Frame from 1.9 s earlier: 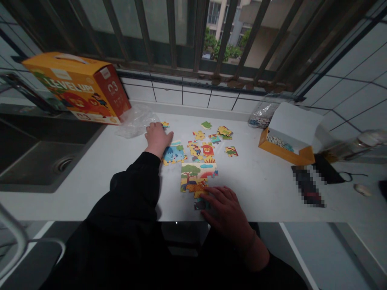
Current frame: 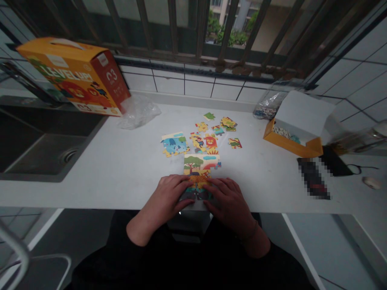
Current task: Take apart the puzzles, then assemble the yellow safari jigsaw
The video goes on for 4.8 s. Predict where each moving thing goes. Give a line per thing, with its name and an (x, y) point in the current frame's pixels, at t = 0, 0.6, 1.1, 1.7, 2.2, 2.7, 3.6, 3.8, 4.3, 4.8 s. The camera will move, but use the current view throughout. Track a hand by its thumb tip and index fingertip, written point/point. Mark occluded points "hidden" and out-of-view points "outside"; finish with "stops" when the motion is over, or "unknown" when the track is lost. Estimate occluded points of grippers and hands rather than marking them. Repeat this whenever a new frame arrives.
yellow and blue corner jigsaw piece: (188, 193) hidden hidden hidden (190, 195) (189, 194) (189, 194) (189, 194) (189, 194) (187, 182)
blue elephant jigsaw section: (175, 145) (175, 145) (175, 145) (175, 145) (175, 145) (167, 140) (160, 139) (155, 139) stops
lion jigsaw piece: (211, 143) (211, 143) (211, 143) (211, 143) (210, 141) (224, 139) (231, 142) stops
jigsaw piece with explorer's head: (196, 138) (196, 138) (196, 138) (196, 138) (196, 138) (196, 138) (182, 133) (175, 133) stops
jigsaw piece with explorer's body: (200, 147) (200, 147) (200, 147) (200, 147) (200, 147) (200, 147) (187, 142) (180, 142) (177, 139) (177, 139)
green and orange striped jigsaw piece: (235, 143) (235, 143) (235, 143) (235, 143) (235, 143) (235, 143) (243, 138) (248, 141) (253, 145) (252, 144)
left hand: (191, 200)/(195, 185) (192, 202)/(197, 190) (192, 200)/(198, 190) (196, 202)/(202, 189) (194, 177)/(195, 164) (175, 153)/(177, 146) (187, 151)/(190, 144) (180, 149)/(184, 142) (202, 186)/(205, 166) (197, 176)/(203, 157)
right hand: (207, 200)/(203, 187) (207, 200)/(203, 187) (207, 201)/(203, 187) (207, 197)/(204, 184) (212, 155)/(206, 150) (226, 150)/(222, 149) (236, 146)/(237, 139) (248, 148)/(248, 142) (250, 149)/(256, 143) (251, 146)/(255, 138)

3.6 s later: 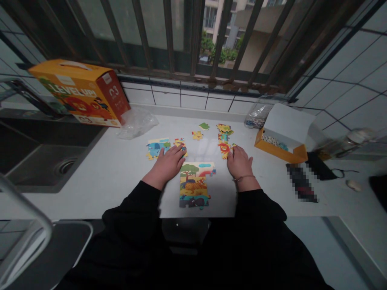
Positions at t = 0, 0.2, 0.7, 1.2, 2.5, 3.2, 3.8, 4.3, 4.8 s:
large jigsaw section with tree: (195, 184) (195, 184) (195, 184) (194, 174) (195, 173) (193, 175) (192, 176) stops
yellow and blue corner jigsaw piece: (186, 201) (186, 201) (186, 201) (184, 189) (185, 185) (183, 188) stops
jigsaw piece with explorer's body: (183, 151) (177, 151) (174, 148) stops
green and orange striped jigsaw piece: (234, 147) (240, 149) (244, 153) (243, 152) (207, 166) (219, 162) (228, 161) hidden hidden
left hand: (183, 159)/(186, 152) (177, 158)/(180, 151) (198, 192)/(201, 174) (193, 183)/(198, 165) (196, 166)/(199, 162) (194, 170)/(196, 167) (195, 169)/(195, 169) (195, 162)/(195, 163) (186, 150)/(187, 149)
right hand: (230, 153)/(231, 147) (241, 156)/(240, 150) (243, 156)/(248, 151) (243, 154)/(247, 146) (211, 162)/(212, 162) (223, 155)/(223, 157) (233, 154)/(232, 155) (231, 143)/(231, 140) (219, 131)/(222, 128)

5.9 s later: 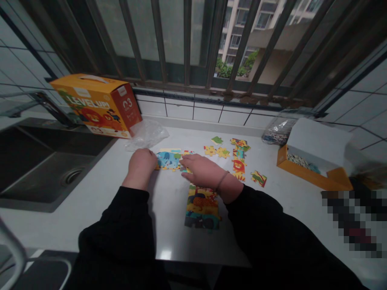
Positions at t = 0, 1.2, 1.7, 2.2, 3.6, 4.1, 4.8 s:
large jigsaw section with tree: (203, 202) (203, 202) (203, 202) (203, 202) (208, 202) (207, 201) (194, 201)
yellow and blue corner jigsaw piece: (192, 220) (192, 220) (192, 220) (192, 220) (192, 219) (190, 218) (177, 219)
blue elephant jigsaw section: (168, 160) (171, 159) (172, 158) (171, 157) (231, 210) (230, 212) (237, 211)
jigsaw piece with explorer's head: (188, 154) hidden hidden hidden (200, 152) stops
left hand: (152, 153)/(152, 157) (162, 155)/(162, 160) (169, 154)/(166, 155) unknown
right hand: (183, 172)/(180, 163) (183, 157)/(181, 157) (183, 155)/(182, 155) (183, 155)/(183, 155) (241, 210)/(239, 197) (229, 230)/(223, 202) (235, 226)/(230, 200)

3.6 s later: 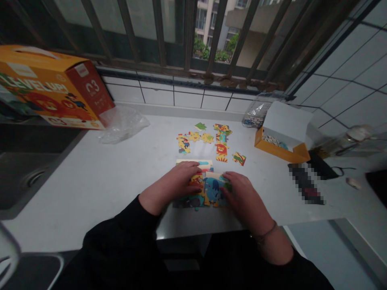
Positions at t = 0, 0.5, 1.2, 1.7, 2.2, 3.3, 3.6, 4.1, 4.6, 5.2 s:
large jigsaw section with tree: (193, 185) (193, 185) (181, 186) (180, 194) (179, 194) (181, 192) (175, 186) (174, 184) (169, 180) (169, 180)
yellow and blue corner jigsaw piece: (180, 203) (178, 203) (166, 205) (169, 210) (169, 211) (170, 210) (163, 204) (162, 202) (159, 200) (159, 200)
blue elephant jigsaw section: (215, 189) (214, 191) (220, 189) (218, 183) (218, 182) (215, 182) (206, 178) (205, 174) stops
left hand: (198, 189)/(203, 173) (194, 193)/(202, 174) (182, 196)/(191, 177) (192, 186)/(196, 177) (192, 181)/(196, 177) (194, 177)/(201, 173) (186, 173)/(192, 170) (184, 169)/(189, 167) (171, 145)/(173, 142) (175, 144)/(180, 138)
right hand: (223, 188)/(222, 178) (214, 207)/(207, 184) (219, 202)/(214, 181) (211, 175)/(212, 167) (208, 174)/(207, 168) (227, 148)/(225, 149) (217, 155)/(216, 154) (217, 150)/(215, 151) (190, 151)/(190, 146) (190, 155)/(186, 145)

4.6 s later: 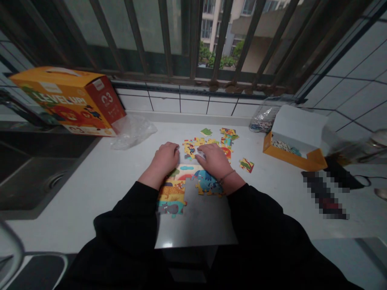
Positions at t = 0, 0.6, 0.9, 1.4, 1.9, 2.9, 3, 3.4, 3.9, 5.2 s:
large jigsaw section with tree: (174, 187) (174, 187) (174, 187) (174, 187) (174, 187) (174, 187) (174, 187) (174, 187) (174, 187) (167, 183)
yellow and blue corner jigsaw piece: (163, 208) (163, 208) (163, 208) (163, 208) (163, 208) (163, 208) (163, 208) (163, 208) (163, 208) (164, 194)
blue elephant jigsaw section: (209, 182) (209, 182) (209, 182) (209, 182) (209, 182) (209, 182) (209, 182) (209, 182) (209, 182) (200, 167)
jigsaw piece with explorer's head: (189, 145) (187, 147) (188, 145) (186, 147) (183, 144) (194, 188) (193, 188) (193, 186) (192, 185) (184, 176)
jigsaw piece with explorer's body: (190, 154) (190, 155) (190, 155) (188, 157) (186, 161) (201, 154) (201, 154) (202, 154) (201, 154) (188, 190)
left hand: (177, 151)/(179, 147) (181, 150)/(186, 143) (182, 147)/(185, 141) (183, 150)/(183, 145) (178, 148)/(178, 140) (183, 186)/(187, 181) (182, 185)/(186, 180) (193, 196)/(199, 183) (192, 191)/(197, 186) (185, 184)/(189, 174)
right hand: (196, 156)/(196, 152) (196, 160)/(192, 150) (197, 160)/(192, 149) (195, 162)/(190, 153) (191, 165)/(188, 157) (203, 158)/(204, 147) (203, 158)/(204, 148) (204, 158)/(205, 147) (205, 157)/(206, 146) (196, 196)/(189, 190)

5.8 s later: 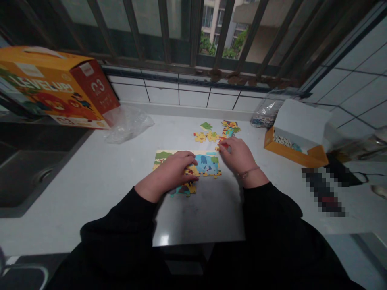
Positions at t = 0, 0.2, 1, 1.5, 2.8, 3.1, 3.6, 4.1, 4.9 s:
large jigsaw section with tree: (169, 172) (167, 172) (153, 163) (148, 161) (156, 167) (155, 166) (159, 166) stops
blue elephant jigsaw section: (207, 164) (205, 164) (195, 157) (190, 154) (189, 155) (189, 155) (193, 157) stops
lion jigsaw piece: (223, 145) (221, 144) (224, 155) (230, 154) hidden hidden hidden (228, 157) (228, 157)
jigsaw piece with explorer's head: (190, 172) hidden hidden hidden (174, 163) (174, 163) (176, 163) stops
jigsaw piece with explorer's body: (189, 187) (187, 187) (177, 181) (173, 177) (171, 174) (171, 174) (175, 176) stops
yellow jigsaw piece with green plant: (213, 136) (213, 136) (213, 136) (213, 136) (218, 145) (216, 145) (215, 146) (191, 181) (190, 193)
left hand: (194, 179)/(196, 167) (194, 181)/(200, 169) (184, 168)/(188, 162) (178, 165)/(183, 163) (172, 158)/(171, 155) (173, 159)/(173, 154) (178, 165)/(179, 152) stops
right hand: (219, 146)/(217, 146) (221, 150)/(218, 146) (223, 166)/(223, 155) (226, 162)/(229, 154) (213, 152)/(216, 142) (215, 151)/(220, 143) (215, 152)/(218, 142) (199, 188)/(191, 179) (198, 201)/(189, 192)

